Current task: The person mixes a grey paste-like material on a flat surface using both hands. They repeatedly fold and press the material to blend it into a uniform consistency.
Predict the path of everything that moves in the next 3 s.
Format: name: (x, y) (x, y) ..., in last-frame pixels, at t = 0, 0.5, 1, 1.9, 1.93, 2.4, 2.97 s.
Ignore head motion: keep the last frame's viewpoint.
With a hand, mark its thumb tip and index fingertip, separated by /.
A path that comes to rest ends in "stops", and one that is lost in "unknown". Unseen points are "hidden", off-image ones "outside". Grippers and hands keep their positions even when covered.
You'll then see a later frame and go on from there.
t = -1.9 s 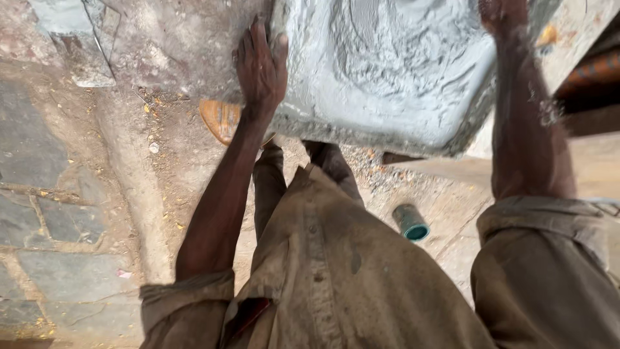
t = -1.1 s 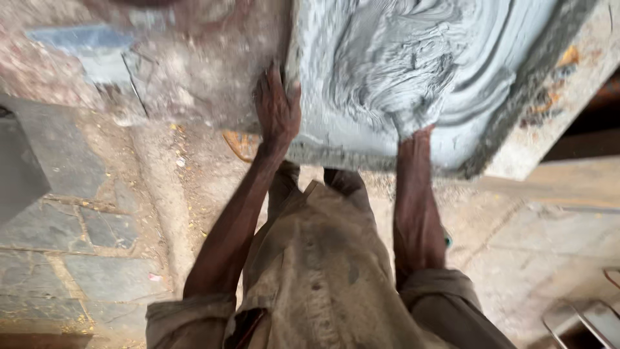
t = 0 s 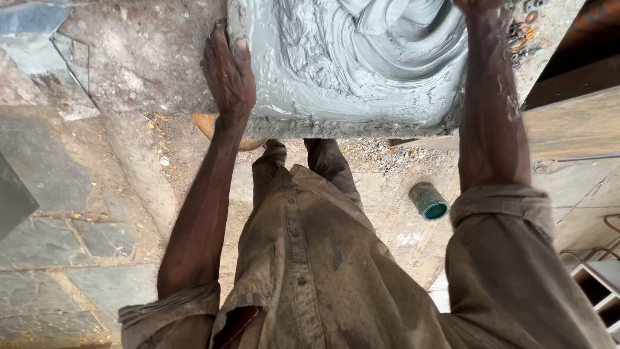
thick grey paste: hidden (354, 53) (353, 59) (366, 49) (368, 49) (373, 31) (358, 7)

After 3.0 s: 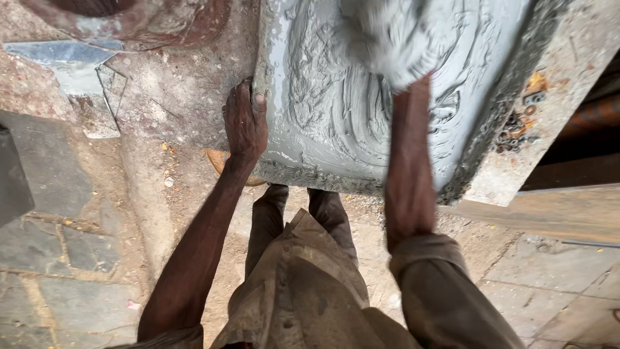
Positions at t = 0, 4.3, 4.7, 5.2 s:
thick grey paste: (373, 78) hidden (386, 71) (384, 87)
left hand: (260, 95)/(251, 81) (277, 79)/(252, 58) (277, 82)/(253, 62) (270, 95)/(250, 76)

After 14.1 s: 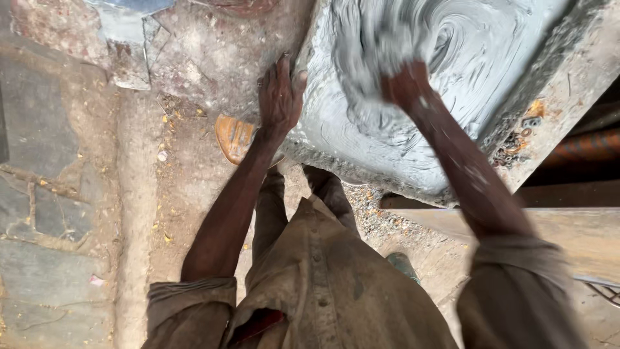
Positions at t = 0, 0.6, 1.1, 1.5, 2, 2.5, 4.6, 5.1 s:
thick grey paste: (412, 70) (399, 87) (390, 100) (392, 102) (402, 88) (394, 82) hidden hidden
left hand: (306, 70)/(287, 49) (297, 80)/(283, 60) (297, 68)/(279, 50) (306, 59)/(289, 41) (288, 86)/(273, 67) (286, 83)/(271, 65) (303, 65)/(285, 43) (301, 67)/(283, 47)

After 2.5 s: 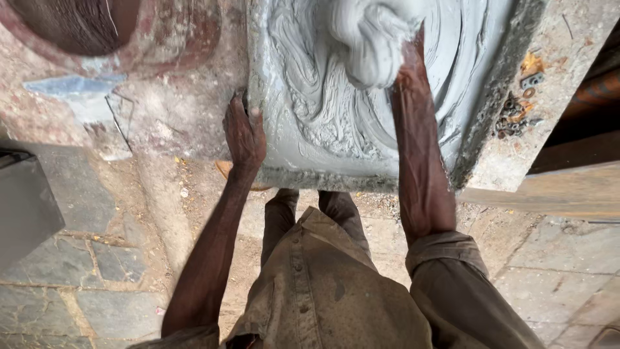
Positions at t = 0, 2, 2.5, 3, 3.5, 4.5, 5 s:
thick grey paste: (368, 73) hidden hidden (372, 110) (373, 98) (376, 110) (377, 116)
left hand: (256, 108)/(241, 93) (265, 87)/(245, 70) (264, 91)/(244, 74) unknown

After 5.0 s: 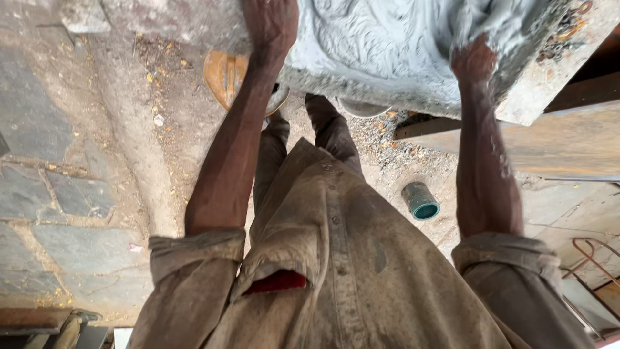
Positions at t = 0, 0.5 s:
thick grey paste: (397, 39) (411, 23)
right hand: (453, 26)/(503, 5) (419, 46)/(414, 37)

